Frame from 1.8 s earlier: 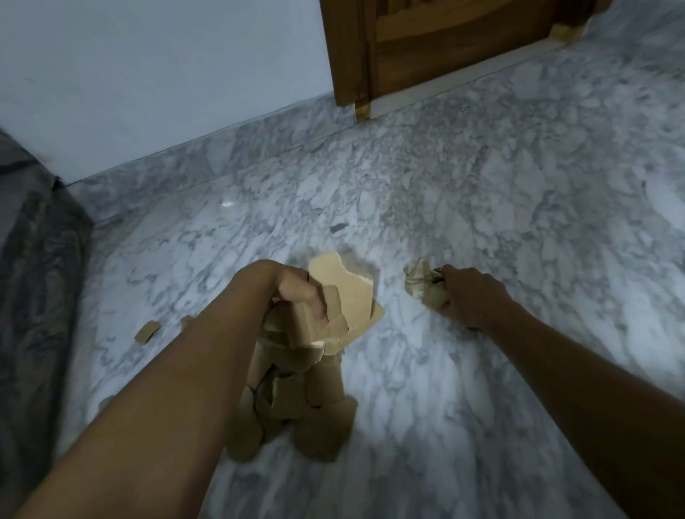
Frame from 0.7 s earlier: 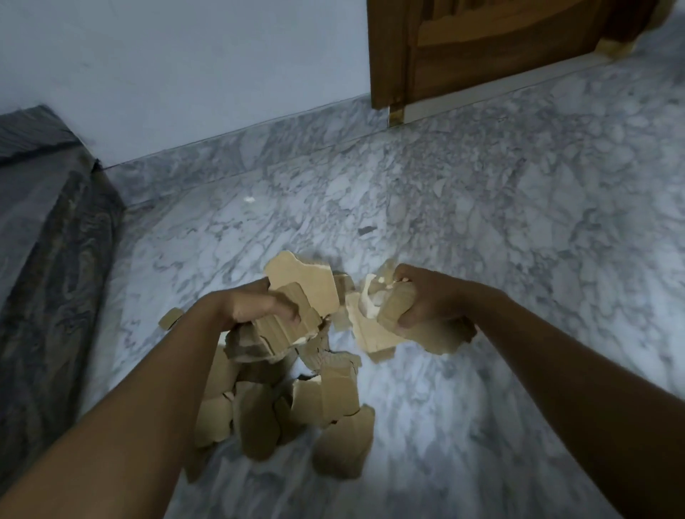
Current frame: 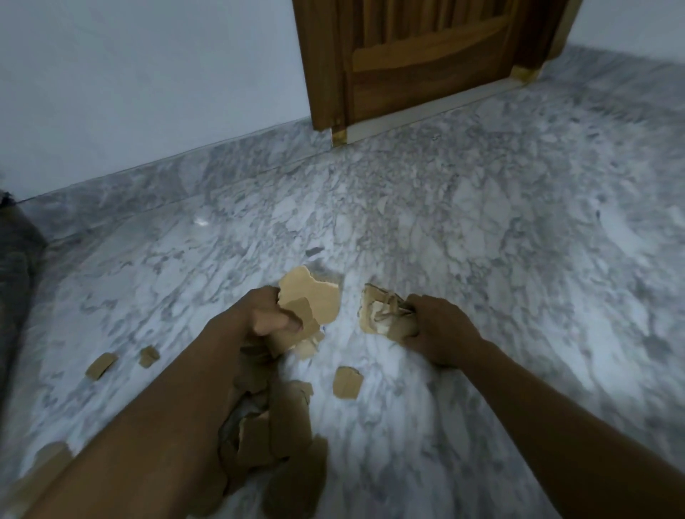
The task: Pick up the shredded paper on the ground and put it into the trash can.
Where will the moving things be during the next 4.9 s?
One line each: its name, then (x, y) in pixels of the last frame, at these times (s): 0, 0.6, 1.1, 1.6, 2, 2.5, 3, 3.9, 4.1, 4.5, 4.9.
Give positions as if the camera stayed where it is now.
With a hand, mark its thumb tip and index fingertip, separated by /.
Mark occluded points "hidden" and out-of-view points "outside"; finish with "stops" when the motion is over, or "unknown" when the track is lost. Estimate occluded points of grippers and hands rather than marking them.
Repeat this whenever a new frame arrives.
bunch of torn brown cardboard pieces: (326, 307) (533, 266) outside hidden hidden hidden hidden hidden hidden hidden hidden
left hand: (302, 325)/(300, 309) (525, 269)/(476, 230) outside unknown
right hand: (397, 335)/(408, 316) (543, 263)/(535, 257) outside unknown

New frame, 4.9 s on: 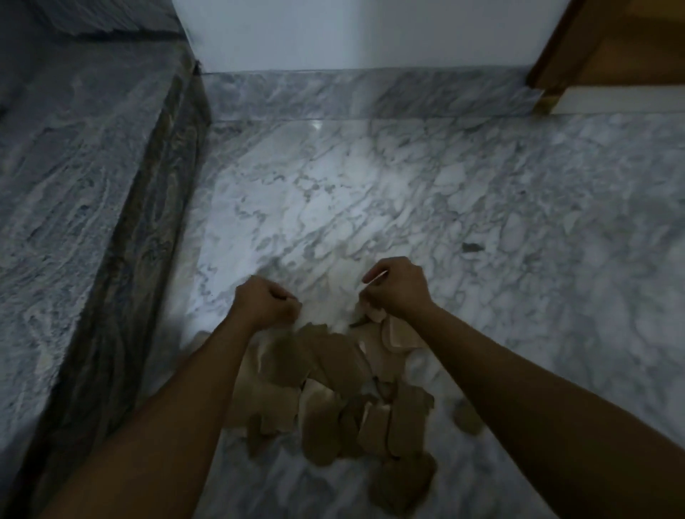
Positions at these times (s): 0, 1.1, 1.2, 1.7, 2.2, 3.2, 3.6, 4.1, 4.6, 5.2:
pile of torn brown cardboard scraps: (337, 391) (380, 382) (383, 384) (376, 395) (375, 393) (356, 378) (353, 375) (356, 377) (360, 370) (353, 349)
left hand: (296, 306)/(293, 305) (374, 276)/(365, 285) (381, 270)/(368, 277) (418, 321)/(393, 316) (408, 388)/(378, 332) (357, 333)/(340, 327) (361, 338)/(337, 313) (358, 339)/(339, 324) (355, 342)/(339, 351) (353, 314)/(336, 322)
right hand: (361, 297)/(365, 288) (471, 360)/(486, 352) (486, 397)/(506, 388) (471, 418)/(464, 390) (472, 370)/(472, 355) (425, 375)/(435, 359) (413, 400)/(428, 365) (415, 399)/(451, 354) (432, 368)/(453, 372) (408, 359)/(418, 336)

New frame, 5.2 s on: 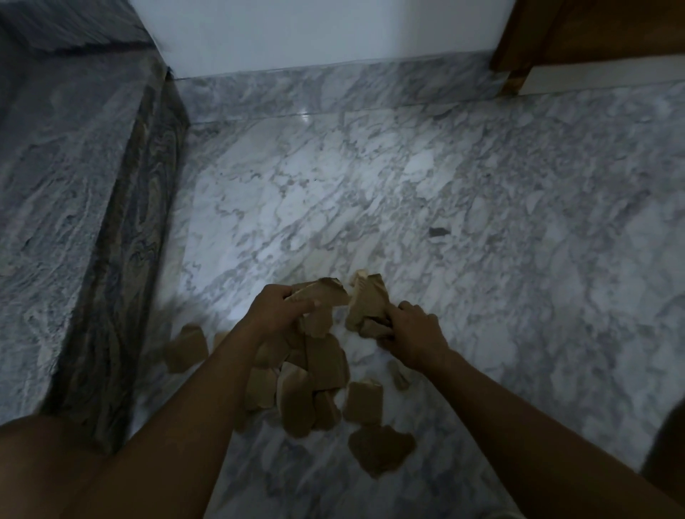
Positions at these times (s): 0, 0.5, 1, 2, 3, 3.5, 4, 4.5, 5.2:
pile of torn brown cardboard scraps: (326, 332) (370, 328) (347, 317) (339, 355) (331, 362) (279, 376) (268, 375) (266, 362) (300, 346)
left hand: (321, 300)/(309, 308) (389, 308)/(368, 302) (348, 297)/(326, 268) (345, 328)/(343, 309) (342, 323)/(331, 316) (242, 369)/(230, 363) (212, 352)/(194, 345) (219, 340)/(192, 313) (285, 366)/(273, 332)
right hand: (378, 339)/(388, 318) (432, 333)/(442, 324) (395, 326)/(402, 314) (386, 388)/(385, 361) (369, 409)/(363, 368) (356, 442)/(339, 411) (328, 385)/(335, 361) (317, 344)/(332, 313) (353, 332)/(358, 307)

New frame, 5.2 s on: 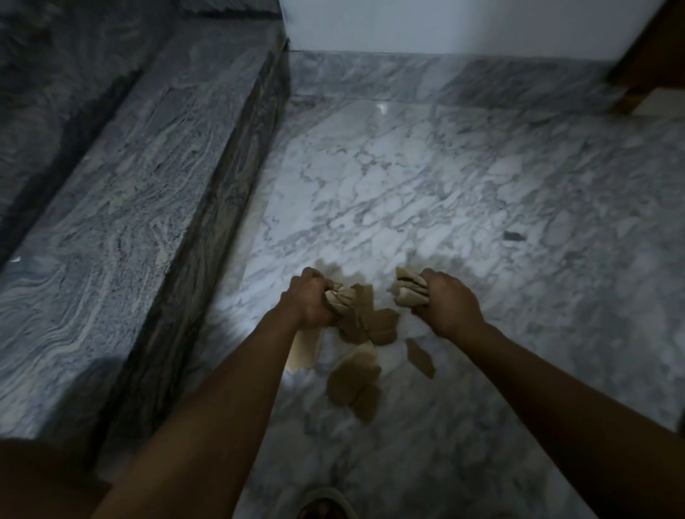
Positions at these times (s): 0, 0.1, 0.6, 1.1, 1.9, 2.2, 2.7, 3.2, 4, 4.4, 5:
pile of torn brown cardboard scraps: (359, 310) (358, 309) (340, 285) (294, 323) (368, 285) (382, 283) (386, 276) (370, 294) (399, 369) (413, 326) (454, 311)
left hand: (343, 323)/(335, 293) (345, 320)/(337, 293) (319, 284)/(299, 256) (284, 364)/(281, 329) (353, 310)/(347, 293) (366, 301)/(358, 290) (335, 271)/(317, 251) (338, 277)/(321, 260) (383, 392)/(377, 353) (353, 338)/(341, 322) (398, 363)/(403, 331)
right hand: (412, 309)/(421, 287) (421, 310)/(422, 292) (393, 295)/(409, 279) (286, 329)/(292, 287) (421, 262)/(446, 243) (420, 281)/(439, 273) (403, 264)/(416, 251) (379, 288)/(391, 278) (410, 361)/(424, 339) (432, 312)/(430, 294) (469, 284)/(485, 276)

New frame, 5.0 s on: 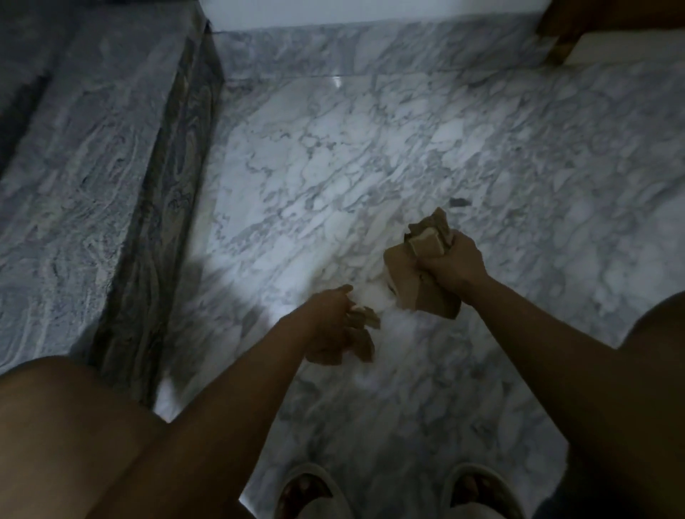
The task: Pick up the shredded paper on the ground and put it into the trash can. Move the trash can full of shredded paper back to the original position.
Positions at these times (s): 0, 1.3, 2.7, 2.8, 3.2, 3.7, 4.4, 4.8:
pile of torn brown cardboard scraps: (407, 284) outside hidden hidden hidden hidden hidden hidden
left hand: (356, 341)/(360, 310) outside unknown
right hand: (413, 258)/(430, 248) outside unknown

